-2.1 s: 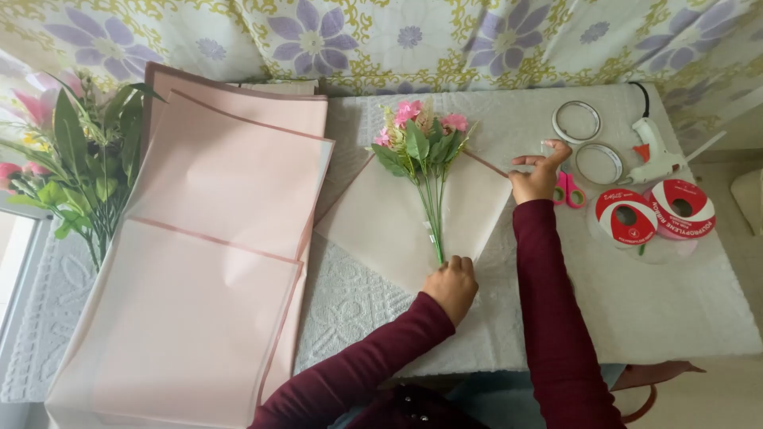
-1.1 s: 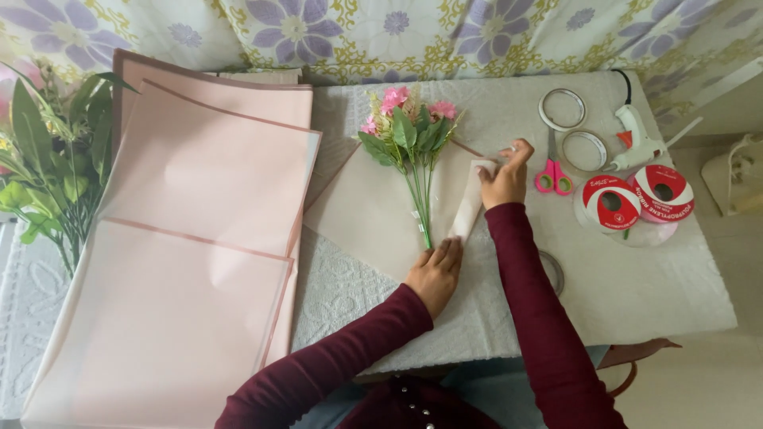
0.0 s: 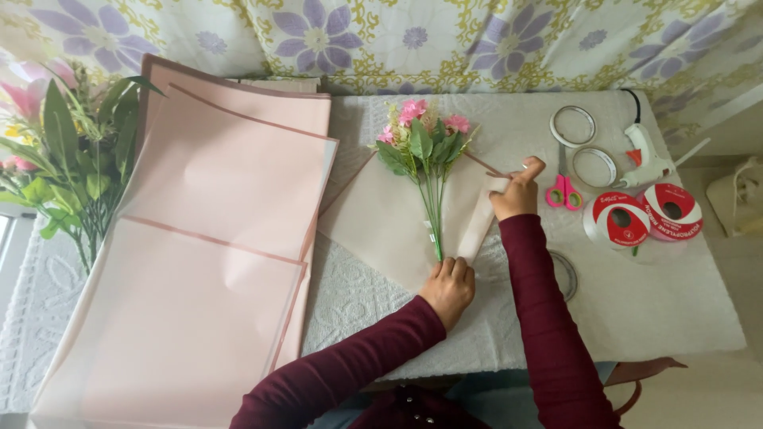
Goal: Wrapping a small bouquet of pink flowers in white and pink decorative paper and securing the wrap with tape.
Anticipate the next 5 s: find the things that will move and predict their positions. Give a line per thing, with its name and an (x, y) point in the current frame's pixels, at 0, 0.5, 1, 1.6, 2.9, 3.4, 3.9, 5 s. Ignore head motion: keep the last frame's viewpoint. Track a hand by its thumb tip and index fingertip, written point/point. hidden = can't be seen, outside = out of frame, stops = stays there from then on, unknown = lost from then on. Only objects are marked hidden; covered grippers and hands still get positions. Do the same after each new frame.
small piece of clear tape: (520, 168) (499, 158) (505, 166) (471, 173) (443, 199) (445, 207) (446, 215) (421, 226)
left hand: (464, 276)/(465, 276) (456, 272)/(465, 258) (451, 271)/(452, 247) (448, 267)/(439, 244) (417, 174)/(413, 174) (430, 163)/(420, 166) (421, 167)/(415, 167) (417, 168)/(410, 167)
right hand: (496, 193)/(525, 163) (481, 185)/(505, 150) (465, 190)/(501, 166) (432, 198)/(469, 178) (406, 218)/(434, 200) (425, 255)/(423, 235) (420, 247)/(439, 226) (427, 252)/(423, 224)

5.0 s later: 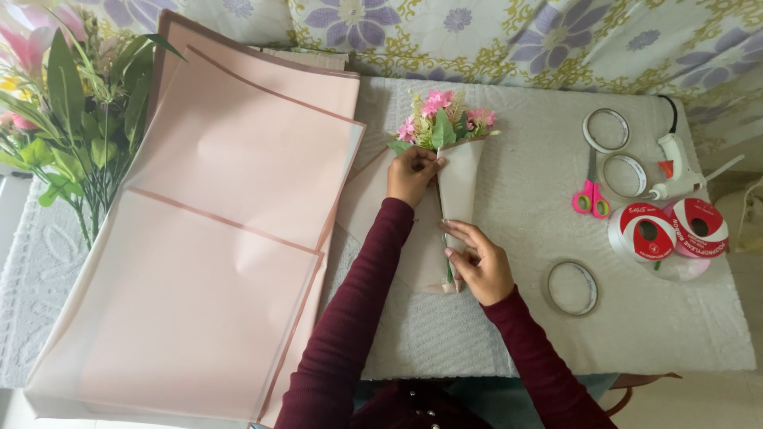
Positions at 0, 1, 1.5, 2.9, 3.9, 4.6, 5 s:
left hand: (442, 160)/(434, 159) (441, 158)/(426, 150) (450, 202)/(465, 174) (450, 195)/(457, 163) (447, 194)/(457, 179) (426, 227)/(456, 183) (427, 229)/(454, 182)
right hand: (449, 252)/(447, 222) (454, 231)/(450, 215) (447, 234)/(441, 216) (444, 239)/(440, 227) (454, 234)/(445, 222) (456, 236)/(451, 222) (467, 229)/(486, 216)

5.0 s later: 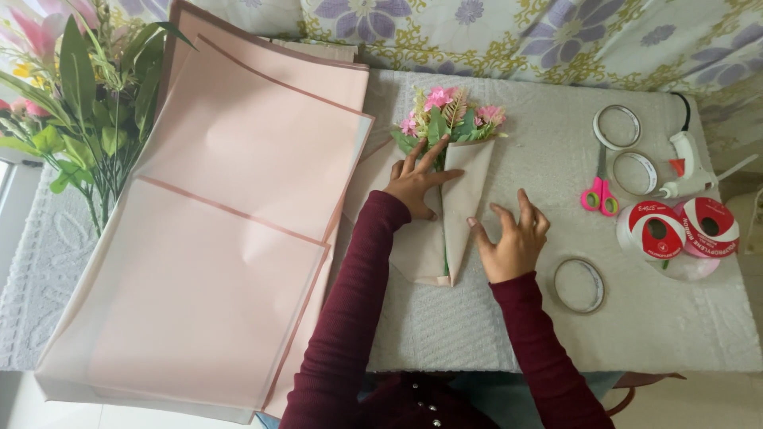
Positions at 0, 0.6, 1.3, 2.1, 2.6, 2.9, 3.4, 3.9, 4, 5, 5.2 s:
left hand: (433, 221)/(462, 175) (432, 221)/(463, 168) (437, 164)/(428, 157) (438, 150)/(438, 155) (469, 140)/(463, 133) (458, 141)/(458, 125) (470, 247)/(442, 231) (473, 279)/(446, 274) (473, 274)/(446, 273) (433, 250)/(438, 239) (468, 281)/(445, 281)
right hand: (474, 222)/(493, 209) (463, 211)/(499, 190) (434, 205)/(490, 170) (449, 224)/(476, 187) (449, 224)/(482, 190) (463, 180)/(493, 162) (458, 160)/(503, 124) (463, 156)/(512, 129) (447, 162)/(518, 121) (491, 138)/(521, 125) (467, 164)/(505, 144)

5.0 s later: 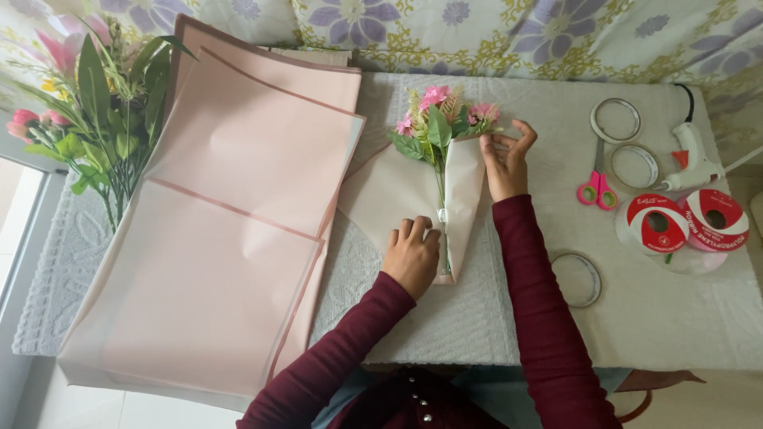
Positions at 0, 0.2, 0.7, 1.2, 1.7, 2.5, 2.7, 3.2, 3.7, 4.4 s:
roll of clear tape: (573, 279) (573, 279) (573, 279) (573, 279) (573, 279) (573, 279) (573, 279) (573, 279) (571, 254) (481, 173)
left hand: (431, 246)/(435, 235) (465, 277)/(443, 277) (455, 285)/(444, 261) (456, 276)/(441, 242) (455, 275)/(445, 243) (454, 276)/(445, 232) (453, 277)/(447, 237) (512, 276)/(506, 247) (559, 281)/(557, 231) (477, 197)/(478, 163)
right hand: (485, 134)/(515, 121) (463, 160)/(501, 141) (438, 180)/(487, 137) (438, 163)/(497, 129) (452, 148)/(490, 114) (454, 142)/(457, 139) (453, 140)/(457, 137) (513, 149)/(528, 134) (564, 233)/(574, 232) (481, 165)/(485, 151)

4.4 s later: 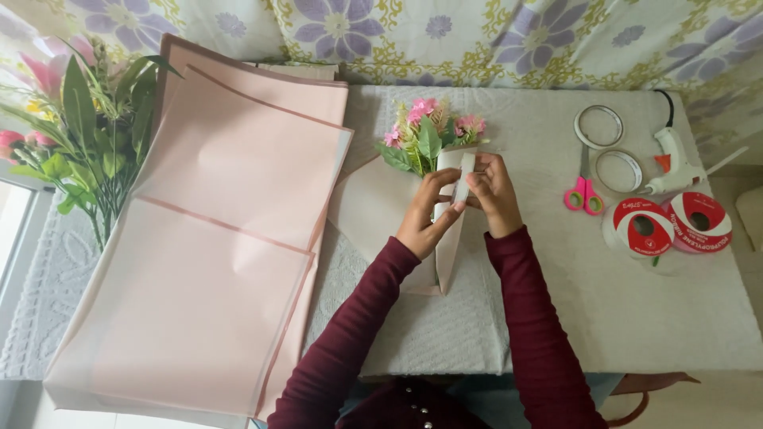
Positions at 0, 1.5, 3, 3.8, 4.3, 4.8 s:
left hand: (463, 205)/(462, 171) (451, 214)/(454, 235) (430, 226)/(432, 226) (427, 226)/(421, 213) (469, 212)/(461, 203) (454, 200)/(448, 200)
right hand: (466, 173)/(470, 158) (447, 203)/(477, 159) (477, 182)/(490, 157) (475, 184)/(486, 159) (501, 169)/(481, 165) (473, 202)/(458, 171)

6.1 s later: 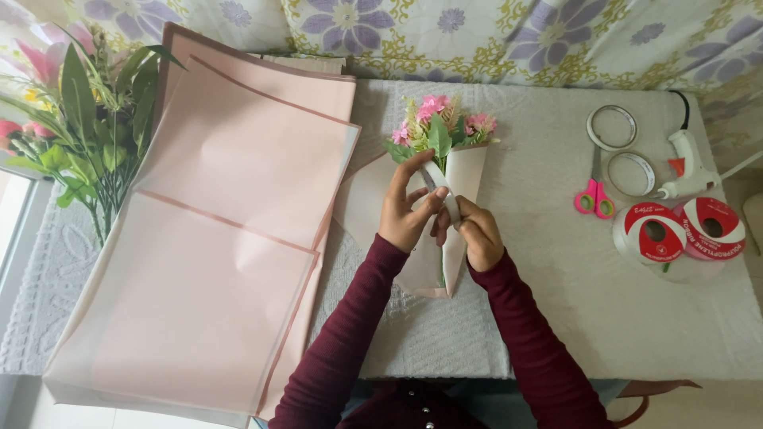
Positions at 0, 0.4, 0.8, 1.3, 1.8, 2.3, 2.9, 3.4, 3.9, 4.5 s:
roll of clear tape: (442, 192) (441, 192) (447, 194) (450, 199) (457, 206) (452, 204) (448, 204) (445, 209) (434, 210) (486, 239)
left hand: (448, 187)/(431, 152) (446, 190)/(434, 150) (456, 212)/(449, 154) (449, 197)/(455, 159) (463, 215)/(467, 173) (457, 205)/(460, 167) (456, 216)/(450, 155) (453, 231)/(452, 167) (430, 192)/(430, 172) (468, 263)/(487, 263)
right hand: (455, 226)/(439, 230) (447, 229)/(432, 232) (453, 227)/(439, 242) (453, 237)/(446, 250) (459, 228)/(445, 253) (459, 233)/(449, 241) (456, 243)/(450, 254) (445, 247)/(433, 253) (440, 246)/(427, 242) (504, 209)/(492, 209)

